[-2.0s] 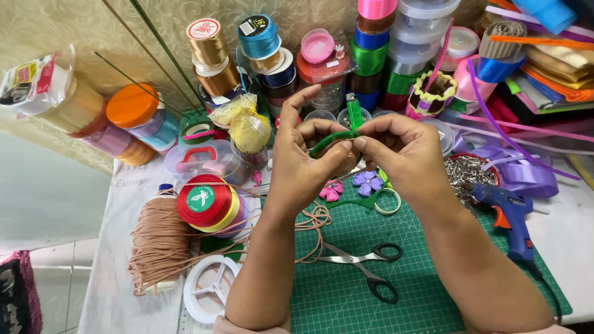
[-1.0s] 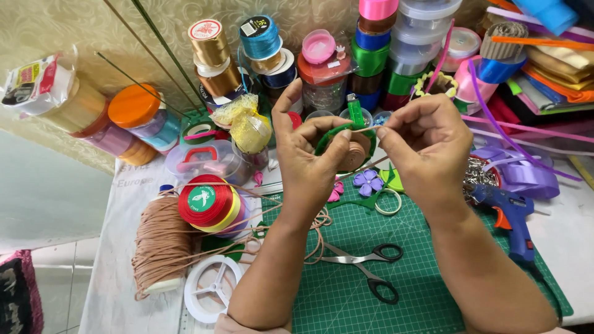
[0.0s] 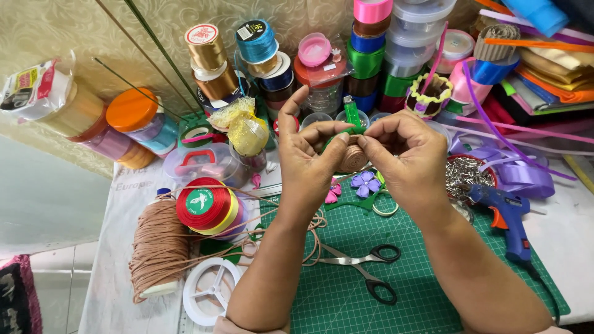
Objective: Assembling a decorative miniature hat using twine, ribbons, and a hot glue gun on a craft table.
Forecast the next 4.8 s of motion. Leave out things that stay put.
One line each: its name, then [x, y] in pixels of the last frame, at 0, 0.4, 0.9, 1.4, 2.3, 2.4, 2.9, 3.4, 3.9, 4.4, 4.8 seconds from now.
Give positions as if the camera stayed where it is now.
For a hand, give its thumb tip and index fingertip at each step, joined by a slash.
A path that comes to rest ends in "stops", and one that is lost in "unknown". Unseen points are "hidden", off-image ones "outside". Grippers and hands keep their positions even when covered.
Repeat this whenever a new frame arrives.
miniature twine hat with green felt brim: [349, 152] [346, 151] [349, 154] [346, 158] [332, 153] [333, 153] [337, 152] [338, 154] [341, 159] stops
left hand: [343, 136]/[304, 89] [343, 139]/[296, 87] [348, 143]/[303, 89] [348, 141]/[312, 92] [325, 131]/[288, 93] [326, 130]/[287, 93] [330, 132]/[286, 92] [330, 133]/[291, 95] [340, 141]/[305, 93] [344, 143]/[303, 94] [339, 139]/[298, 92]
right hand: [361, 135]/[366, 133] [359, 139]/[366, 133] [359, 141]/[364, 129] [355, 144]/[360, 134] [357, 142]/[354, 136] [358, 140]/[358, 133] [362, 141]/[368, 128] [358, 138]/[358, 131] [359, 140]/[358, 136] [352, 140]/[354, 139] [351, 141]/[354, 140]

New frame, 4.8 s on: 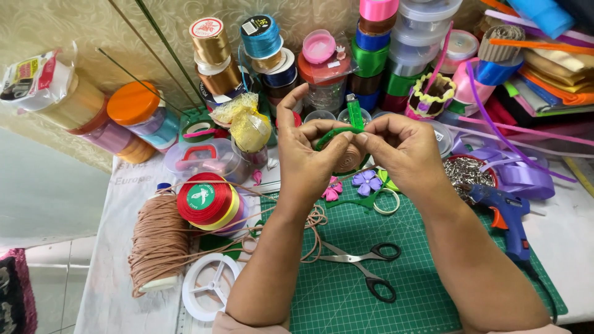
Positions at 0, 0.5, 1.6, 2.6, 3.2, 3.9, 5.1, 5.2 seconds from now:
miniature twine hat with green felt brim: [346, 153] [350, 140] [357, 143] [376, 139] [373, 149] [373, 162] [381, 170] [383, 169]
blue hot glue gun: [507, 209] [507, 209] [507, 209] [507, 209] [497, 209] [533, 215] [479, 205] [477, 204]
tan twine strand: [316, 217] [315, 217] [314, 222] [318, 237] [317, 237] [315, 218] stops
left hand: [344, 134]/[304, 86] [344, 123]/[346, 104] [353, 125]/[354, 115] [358, 124]/[364, 113] [362, 131]/[370, 120] [358, 151]/[366, 126] [357, 162]/[381, 158] [366, 159]/[381, 160]
right hand: [356, 137]/[358, 136] [371, 124]/[372, 127] [376, 125]/[380, 115] [525, 243]/[570, 232] [492, 228]/[510, 211] [512, 237]/[532, 218] [459, 227]/[455, 222] [456, 229]/[457, 214]

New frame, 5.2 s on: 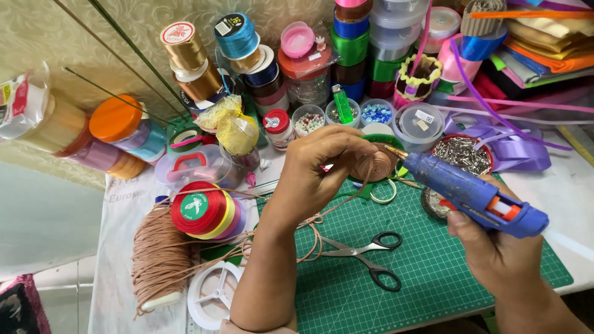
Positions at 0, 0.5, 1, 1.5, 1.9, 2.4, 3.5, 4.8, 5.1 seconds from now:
blue hot glue gun: [471, 192] [457, 199] [452, 198] [453, 197] [454, 197] [455, 198] [466, 196] stops
left hand: [356, 153]/[372, 152] [362, 158]/[380, 162] [363, 159]/[380, 162] [364, 158]/[380, 161] [367, 161]/[384, 161] [369, 161]/[383, 159] [360, 157]/[379, 156] [349, 154]/[374, 148] [351, 149]/[373, 146]
right hand: [455, 213]/[455, 198] [443, 215]/[448, 191] [437, 212]/[445, 191] [441, 211]/[447, 195] [440, 211]/[448, 196] [443, 210]/[448, 198] [454, 211]/[460, 202] [457, 215]/[462, 208] [456, 215]/[462, 208]

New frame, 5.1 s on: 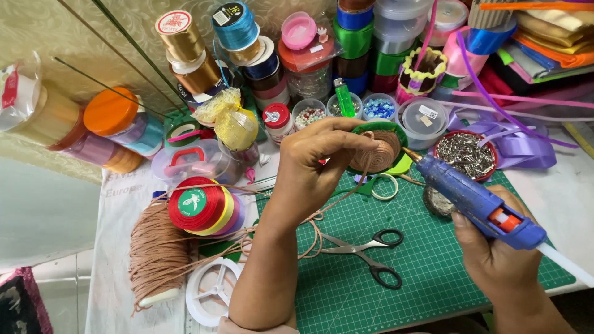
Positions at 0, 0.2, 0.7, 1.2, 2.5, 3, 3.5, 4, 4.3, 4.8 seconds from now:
miniature twine hat with green felt brim: [377, 149] [376, 148] [376, 147] [377, 144] [378, 144] [375, 150] [372, 152] [378, 152] [367, 142] [363, 143]
blue hot glue gun: [474, 199] [473, 199] [472, 203] [469, 206] [469, 209] [496, 174] [497, 199] [516, 191] stops
left hand: [353, 145]/[376, 143] [351, 143]/[374, 142] [349, 142]/[372, 140] [350, 141]/[371, 138] [352, 140]/[372, 139] [347, 146]/[372, 142] [362, 140]/[330, 77] [365, 139]/[336, 77] [354, 131]/[330, 75] [352, 136]/[340, 82]
right hand: [460, 213]/[466, 206] [459, 213]/[465, 208] [458, 216]/[465, 208] [455, 220]/[462, 212] [454, 222]/[463, 214] [488, 187]/[498, 181] [498, 225]/[523, 177] [409, 219]/[418, 197] [352, 213]/[364, 189] [377, 145]/[383, 143]

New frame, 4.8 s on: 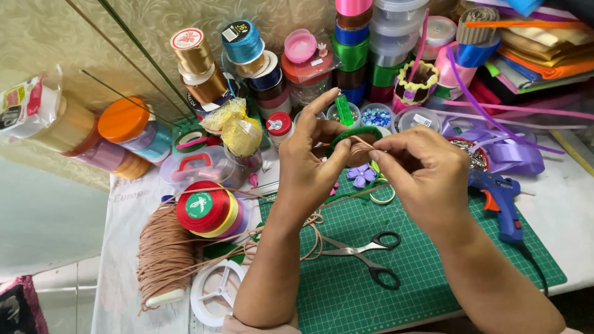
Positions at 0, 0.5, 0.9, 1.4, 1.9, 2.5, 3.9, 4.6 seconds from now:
miniature twine hat with green felt brim: [357, 148] [378, 164] [378, 166] [376, 165] [378, 165] [376, 169] [375, 175] [370, 172]
tan twine strand: [314, 218] [348, 200] stops
left hand: [347, 141]/[335, 93] [369, 155]/[381, 139] [369, 156]/[378, 141] [369, 156]/[381, 139] [379, 162]/[387, 142] [371, 156]/[379, 127] [371, 161]/[378, 122] [363, 158]/[365, 114]
right hand: [371, 150]/[375, 147] [397, 147]/[401, 146] [394, 151]/[402, 152] [393, 148]/[398, 157] [395, 146]/[400, 155] [395, 154]/[403, 149] [390, 162]/[389, 160] [395, 166]/[398, 147]

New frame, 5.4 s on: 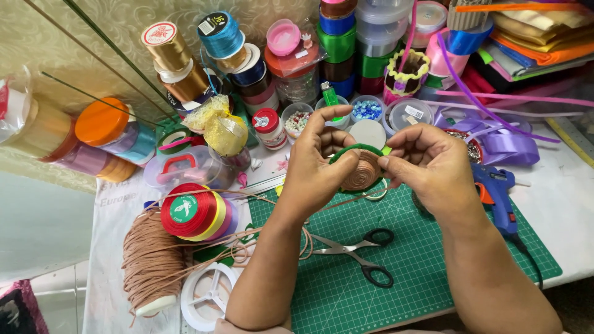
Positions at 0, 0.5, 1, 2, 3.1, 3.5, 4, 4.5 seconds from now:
miniature twine hat with green felt brim: [359, 169] [361, 174] [361, 175] [361, 182] [361, 164] [357, 159] stops
tan twine strand: [341, 203] [340, 205] [341, 205] [306, 239] [307, 246] [307, 246] [338, 202] [340, 202]
left hand: [350, 152]/[348, 106] [359, 163]/[361, 109] [357, 164]/[355, 106] [358, 171]/[359, 111] [358, 157]/[336, 91] [353, 147]/[326, 89] [347, 145]/[317, 88] [348, 144]/[327, 92]
right hand: [381, 160]/[387, 145] [378, 165]/[382, 148] [376, 166]/[379, 148] [374, 166]/[379, 149] [387, 151]/[385, 142] [384, 149]/[386, 144] stops

